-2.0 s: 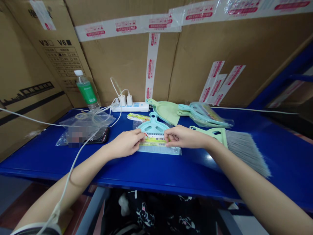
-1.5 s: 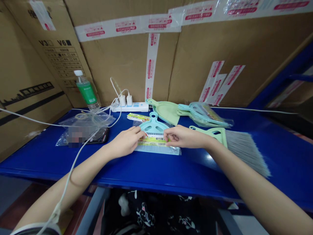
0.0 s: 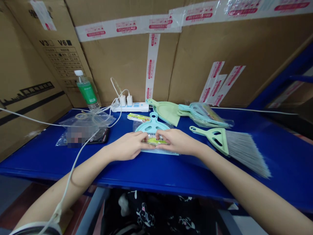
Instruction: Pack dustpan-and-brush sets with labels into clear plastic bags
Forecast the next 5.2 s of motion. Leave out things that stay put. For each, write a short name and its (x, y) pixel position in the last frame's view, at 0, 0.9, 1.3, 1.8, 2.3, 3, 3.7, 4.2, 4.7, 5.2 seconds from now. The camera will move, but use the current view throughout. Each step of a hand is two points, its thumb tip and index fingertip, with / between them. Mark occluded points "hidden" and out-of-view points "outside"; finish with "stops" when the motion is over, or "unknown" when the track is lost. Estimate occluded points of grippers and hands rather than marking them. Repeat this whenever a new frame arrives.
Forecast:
left hand: (141, 147)/(156, 149) (138, 144)/(148, 150) (133, 142)/(144, 150) (128, 141)/(139, 150) (128, 140)/(132, 148) stops
right hand: (156, 148)/(157, 142) (164, 148)/(164, 142) (168, 148)/(169, 143) (170, 147)/(171, 143) (173, 148)/(172, 144) (177, 145)/(172, 145) stops

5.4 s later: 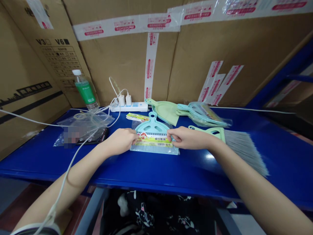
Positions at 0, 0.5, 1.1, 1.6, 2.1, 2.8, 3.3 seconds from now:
right hand: (174, 143)/(171, 144) (174, 143)/(171, 144) (172, 143)/(171, 144) (172, 142)/(172, 144) (173, 144)/(170, 144) (170, 137)/(166, 133) (170, 135)/(166, 133)

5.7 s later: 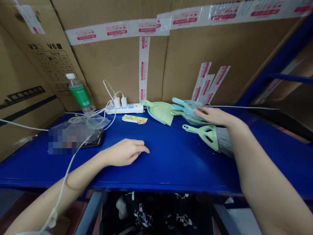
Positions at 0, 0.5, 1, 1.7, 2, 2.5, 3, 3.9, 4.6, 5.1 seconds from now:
bagged blue dustpan-and-brush set: hidden (196, 109) (196, 108) (203, 110) stops
green dustpan: (161, 112) (161, 112) (161, 112) (161, 112) (161, 112) (161, 111) (161, 109) (147, 119) (144, 125) (146, 128)
left hand: (138, 151)/(149, 155) (139, 151)/(149, 155) (138, 151)/(149, 154) (138, 151)/(149, 154) (137, 151)/(149, 154) (137, 151)/(149, 154) (138, 151)/(149, 154) (135, 139)/(147, 133) (135, 141)/(142, 139) (136, 143)/(141, 143)

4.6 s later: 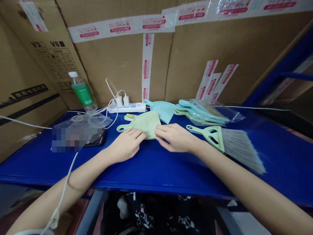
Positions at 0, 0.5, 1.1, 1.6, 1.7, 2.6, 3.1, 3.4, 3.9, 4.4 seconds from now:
green dustpan: (147, 125) (149, 128) (149, 130) (151, 135) (151, 137) (154, 142) (155, 143) stops
green brush with gray bristles: (223, 139) (223, 139) (223, 139) (223, 139) (223, 139) (224, 140) (200, 142) (179, 142) (175, 145) (172, 145)
left hand: (138, 141)/(145, 139) (139, 143)/(143, 143) (140, 145)/(143, 147) (144, 151)/(145, 153) (144, 152)/(147, 154) (148, 159)/(148, 162) (148, 162)/(152, 157) (148, 162)/(152, 157) (150, 155)/(147, 155) (149, 151)/(145, 152)
right hand: (156, 137)/(157, 141) (157, 144)/(159, 148) (161, 149)/(163, 153) (164, 157)/(165, 159) (163, 159)/(165, 161) (191, 129)/(189, 128) (173, 127)/(168, 124) (153, 140)/(147, 139) (160, 143)/(155, 137) (154, 142)/(152, 141)

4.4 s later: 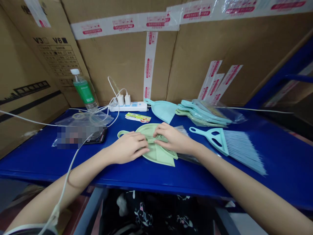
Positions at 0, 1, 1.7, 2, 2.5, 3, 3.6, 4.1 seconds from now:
green dustpan: (156, 144) (159, 145) (163, 146) (163, 146) (164, 146) (163, 146) (161, 149) (157, 148)
green brush with gray bristles: (173, 144) (165, 144) (159, 144) (159, 144) (159, 144) (158, 144) (156, 146) (152, 146)
left hand: (149, 150)/(146, 151) (125, 132)/(130, 134) (140, 131)/(139, 139) (142, 133)/(140, 139) (142, 135)/(143, 140) (144, 136)/(143, 139) (140, 137)/(135, 143) (134, 137)/(134, 143)
right hand: (154, 141)/(153, 140) (157, 141)/(156, 140) (150, 142)/(149, 139) (151, 142)/(150, 140) (151, 143)/(149, 142) (149, 142)/(149, 140) (161, 131)/(157, 130) (155, 122)/(152, 124)

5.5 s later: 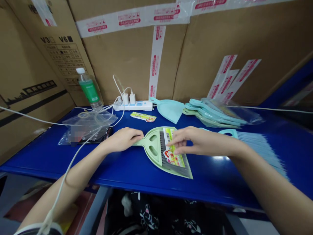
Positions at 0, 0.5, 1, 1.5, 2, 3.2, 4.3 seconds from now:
green dustpan: (165, 150) (165, 150) (165, 149) (168, 151) (168, 151) (186, 133) (187, 146)
green brush with gray bristles: (161, 148) (161, 148) (161, 147) (164, 149) (164, 148) (181, 130) (179, 144)
yellow printed label card: (174, 148) (174, 150) (175, 150) (179, 152) (179, 152) (198, 135) (200, 147)
clear plastic bag: (89, 124) (89, 124) (89, 124) (89, 124) (87, 125) (132, 137) (137, 138)
left hand: (142, 138)/(139, 145) (143, 138)/(139, 145) (143, 137)/(139, 144) (144, 138)/(144, 144) (112, 122)/(113, 121) (152, 161)/(156, 169) (146, 158)/(160, 160)
right hand: (171, 154)/(165, 151) (172, 166)/(164, 140) (172, 160)/(164, 134) (172, 130)/(166, 128) (172, 127)/(170, 132) (190, 112)/(190, 120) (186, 120)/(187, 129)

